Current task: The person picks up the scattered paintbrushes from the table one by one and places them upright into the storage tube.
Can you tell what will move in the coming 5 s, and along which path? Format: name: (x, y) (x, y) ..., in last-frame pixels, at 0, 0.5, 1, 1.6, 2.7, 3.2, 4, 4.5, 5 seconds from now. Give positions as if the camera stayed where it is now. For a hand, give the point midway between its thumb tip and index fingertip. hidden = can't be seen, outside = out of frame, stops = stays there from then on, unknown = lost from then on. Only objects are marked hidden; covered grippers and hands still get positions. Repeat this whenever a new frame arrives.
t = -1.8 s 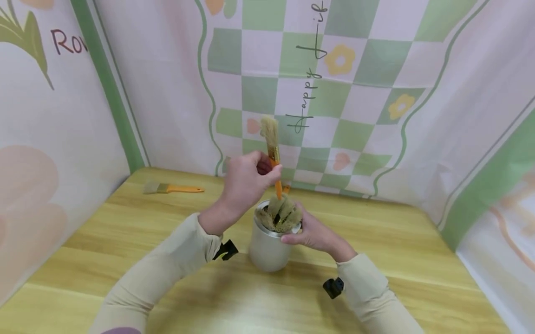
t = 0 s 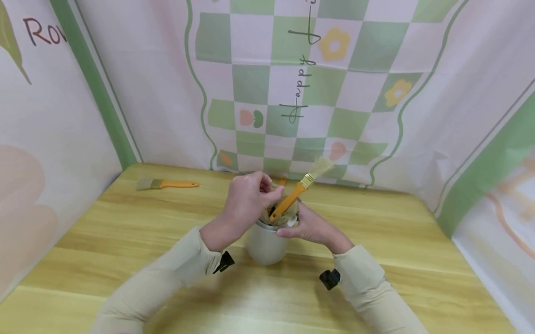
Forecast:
orange-handled paintbrush: (299, 188) (299, 189) (301, 186) (306, 186) (298, 201) (296, 205) (290, 181) (271, 191) (269, 202)
left hand: (289, 189) (292, 187) (313, 197) (314, 194) (282, 196) (303, 206) (306, 184) (286, 193) (282, 192)
right hand: (282, 210) (281, 211) (283, 219) (283, 219) (282, 212) (285, 222) (281, 209) stops

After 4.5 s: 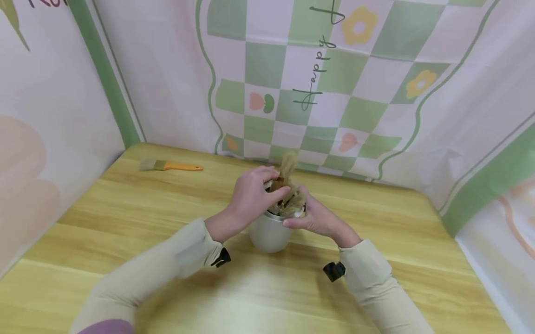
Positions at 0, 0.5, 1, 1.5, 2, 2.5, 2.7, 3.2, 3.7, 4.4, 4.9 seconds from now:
orange-handled paintbrush: (169, 166) (169, 166) (169, 166) (171, 167) (172, 168) (165, 167) (168, 168) (175, 174) (203, 163) (244, 155) (266, 154)
left hand: (297, 184) (293, 183) (209, 175) (168, 169) (177, 171) (181, 168) (178, 176) (184, 181) (214, 169) (253, 164) (274, 165)

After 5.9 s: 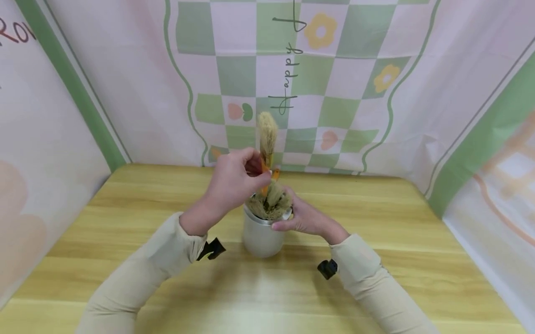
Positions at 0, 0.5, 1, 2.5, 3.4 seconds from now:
orange-handled paintbrush: (266, 158) (270, 164) (270, 168) (275, 187) (275, 187)
left hand: (278, 172) (282, 175) (280, 178) (259, 181) (238, 198)

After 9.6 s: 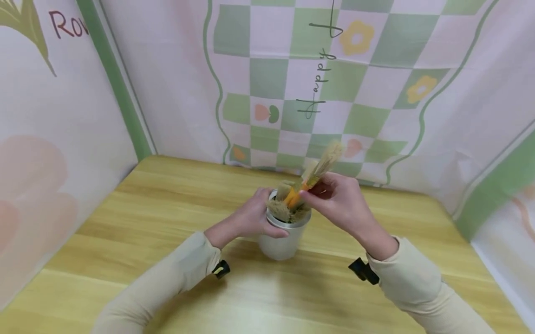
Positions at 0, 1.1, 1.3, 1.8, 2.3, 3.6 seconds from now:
orange-handled paintbrush: (311, 181) (305, 192) (299, 193) (301, 197) (295, 194) (295, 194)
right hand: (312, 192) (315, 195) (311, 197) (324, 204) (333, 216) unknown

